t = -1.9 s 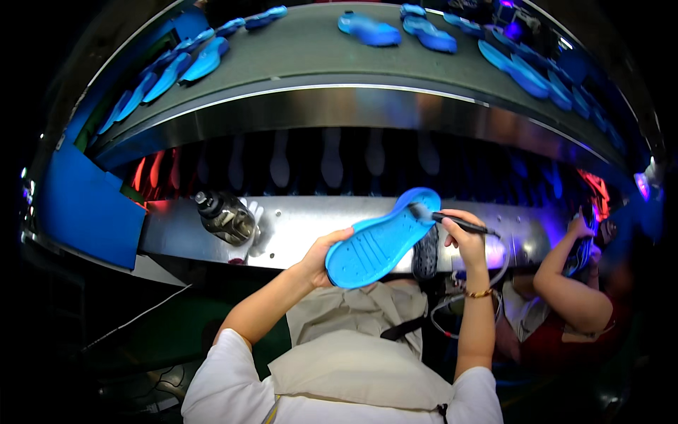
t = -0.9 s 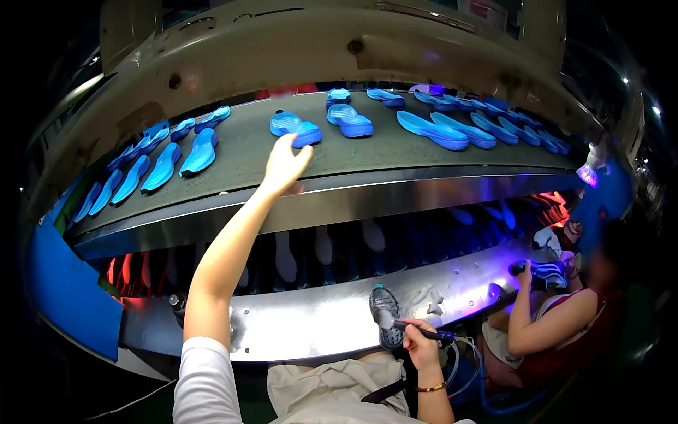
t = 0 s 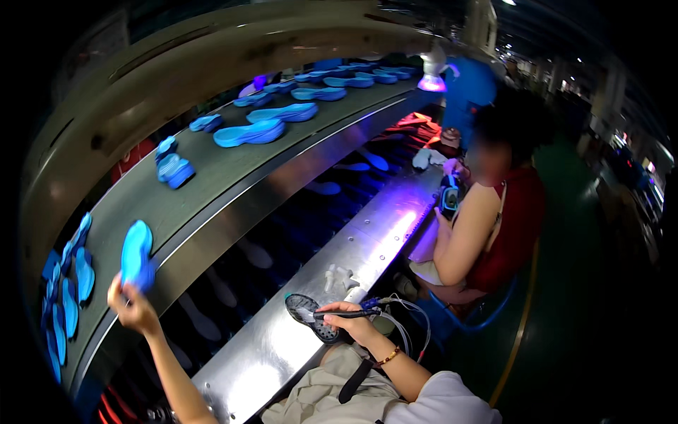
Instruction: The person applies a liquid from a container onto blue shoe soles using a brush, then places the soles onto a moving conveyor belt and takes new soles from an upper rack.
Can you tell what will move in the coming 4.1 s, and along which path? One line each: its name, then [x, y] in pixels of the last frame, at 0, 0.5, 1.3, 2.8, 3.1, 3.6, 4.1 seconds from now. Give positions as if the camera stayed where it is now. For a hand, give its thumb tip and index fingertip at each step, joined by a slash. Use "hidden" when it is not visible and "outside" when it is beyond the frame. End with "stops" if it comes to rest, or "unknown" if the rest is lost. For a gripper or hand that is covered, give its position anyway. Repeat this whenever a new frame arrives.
blue shoe sole: [137, 257] [202, 360] [240, 366] [203, 363] [205, 339] [271, 357] [270, 375]
black-handled brush with feed tube: [337, 314] [338, 312] [298, 380] [310, 375] [288, 354] [307, 376] [302, 358]
left hand: [126, 281]/[119, 276] [189, 382]/[219, 351] [213, 368]/[242, 342] [175, 381]/[205, 335] [194, 374]/[227, 332] [246, 371]/[269, 351] [246, 382]/[270, 368]
right hand: [325, 318]/[319, 312] [328, 319]/[318, 310] [290, 386]/[282, 383] [311, 387]/[294, 383] [290, 357]/[278, 351] [308, 389]/[293, 389] [308, 372]/[293, 372]

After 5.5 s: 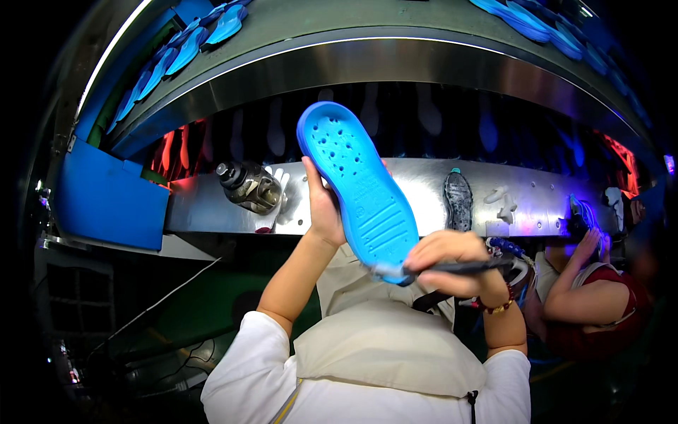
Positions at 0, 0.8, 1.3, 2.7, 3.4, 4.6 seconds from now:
blue shoe sole: [358, 191] [357, 194] [365, 209] [371, 159] [402, 234] [384, 196]
black-handled brush with feed tube: [436, 268] [432, 252] [425, 262] [408, 261] [422, 270] [437, 232]
left hand: [303, 159]/[367, 147] [307, 161]/[369, 155] [346, 179]/[374, 175] [308, 195]/[364, 176] [371, 206]/[396, 219] [341, 183]/[377, 190]
right hand: [423, 272]/[418, 262] [422, 256]/[418, 243] [419, 265]/[416, 255] [394, 266]/[386, 254] [416, 282]/[404, 271] [419, 233]/[415, 218]

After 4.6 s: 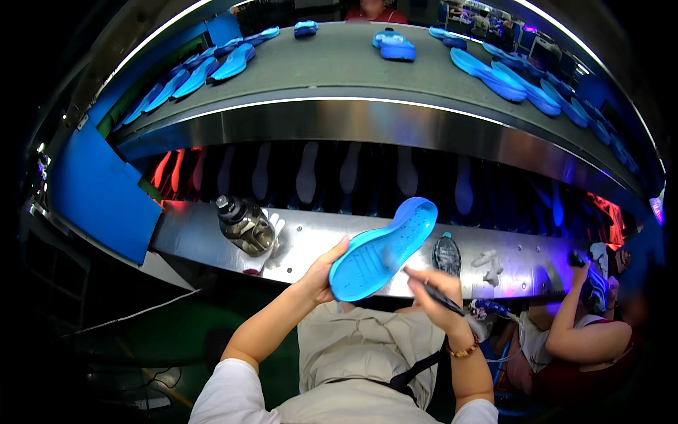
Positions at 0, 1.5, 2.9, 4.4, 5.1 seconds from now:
blue shoe sole: [383, 250] [293, 59] stops
blue shoe sole: [394, 46] [379, 63] [457, 122] [414, 277] [411, 277]
black-handled brush with feed tube: [429, 288] hidden hidden [434, 251] [435, 310]
left hand: [342, 234]/[374, 245] [381, 57]/[346, 57] [436, 143]/[437, 143] [365, 262]/[414, 259] [346, 258]/[411, 253]
right hand: [412, 289]/[410, 275] [451, 164]/[476, 131] [462, 170]/[484, 131] [423, 252]/[423, 243] [420, 319]/[415, 304]

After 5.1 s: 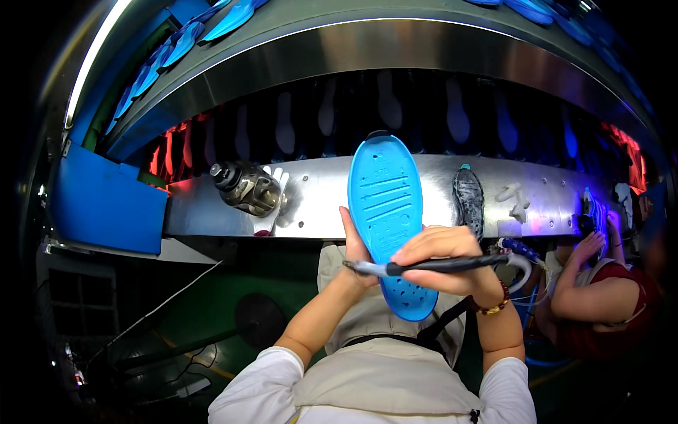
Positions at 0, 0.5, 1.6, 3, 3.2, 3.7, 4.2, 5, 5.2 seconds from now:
blue shoe sole: [391, 226] [358, 191] [418, 161] [393, 230] [372, 221] [371, 220] [362, 198] [346, 173] [360, 158]
black-handled brush with feed tube: [426, 265] [440, 268] [440, 271] [470, 251] [477, 275] [437, 305] [437, 252] [452, 244] [455, 226]
left hand: [330, 207]/[401, 194] [296, 197]/[387, 172] [358, 195]/[402, 185] [325, 198]/[364, 206] [319, 185]/[361, 195] [321, 187]/[379, 179] [307, 173]/[359, 156] [298, 143]/[344, 130] [322, 136]/[359, 126]
right hand: [407, 275]/[400, 258] [423, 281]/[417, 262] [432, 282]/[425, 264] [458, 262]/[453, 246] [462, 284]/[458, 268] [416, 306]/[414, 298] [417, 260]/[411, 251] [428, 268]/[421, 252] [439, 235]/[431, 224]

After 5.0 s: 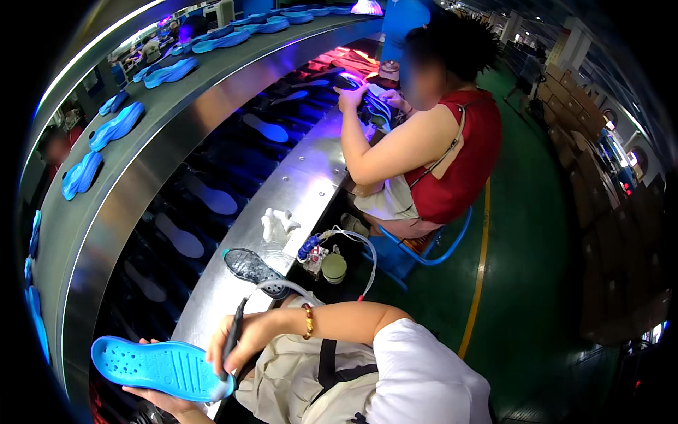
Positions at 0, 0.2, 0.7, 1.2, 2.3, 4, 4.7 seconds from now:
blue shoe sole: [161, 367] [152, 352] [140, 318] [137, 325] [222, 365] [212, 341] [203, 338]
black-handled brush with feed tube: [230, 344] [218, 333] [223, 343] [209, 340] [256, 343] [199, 313] [216, 300]
left hand: [125, 382]/[133, 344] [125, 367]/[133, 334] [150, 369]/[154, 331] [147, 361]/[154, 329] [193, 367]/[223, 357] [204, 347]/[219, 342] [191, 350]/[210, 334]
right hand: [236, 375]/[222, 372] [214, 353]/[206, 350] [217, 354]/[205, 349] [212, 345]/[199, 341] [265, 361]/[252, 360] [191, 327]/[206, 327] [207, 312]/[208, 299]

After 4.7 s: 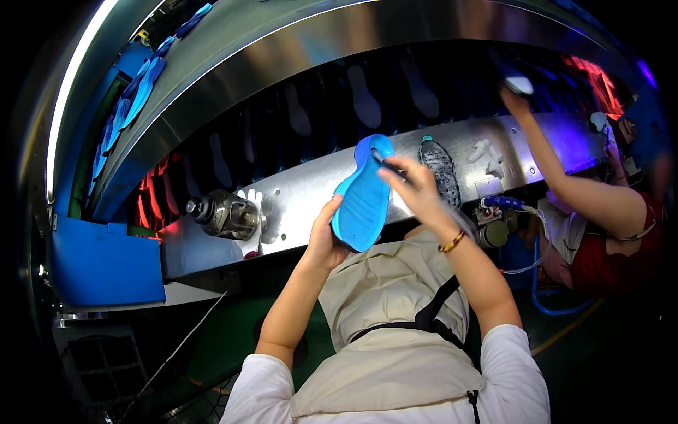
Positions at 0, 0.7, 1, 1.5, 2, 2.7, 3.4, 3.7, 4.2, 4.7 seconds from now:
blue shoe sole: [364, 194] [352, 187] [355, 194] [356, 195] [345, 204] [175, 56] stops
blue shoe sole: hidden hidden hidden hidden outside outside [275, 5] [259, 49] [377, 201] [392, 204]
black-handled brush with feed tube: [398, 172] [400, 204] [445, 171] [410, 231] [464, 181] [497, 179] [480, 186] [475, 178] [430, 196] [422, 175]
left hand: [337, 193]/[363, 194] [316, 194]/[347, 192] [305, 206]/[342, 197] [314, 209]/[346, 203] [305, 208]/[338, 203] [199, 36]/[225, 21] [256, 16]/[247, 16] [246, 108]/[256, 94] [338, 195]/[380, 189] [344, 193]/[403, 184]
right hand: [382, 175]/[388, 165] [388, 210]/[380, 202] [458, 164]/[444, 161] [400, 233]/[392, 225] [486, 176]/[470, 169] [514, 183]/[505, 174] [484, 180]/[472, 172] [470, 180]/[467, 165] [428, 198]/[419, 187] [423, 174]/[416, 167]

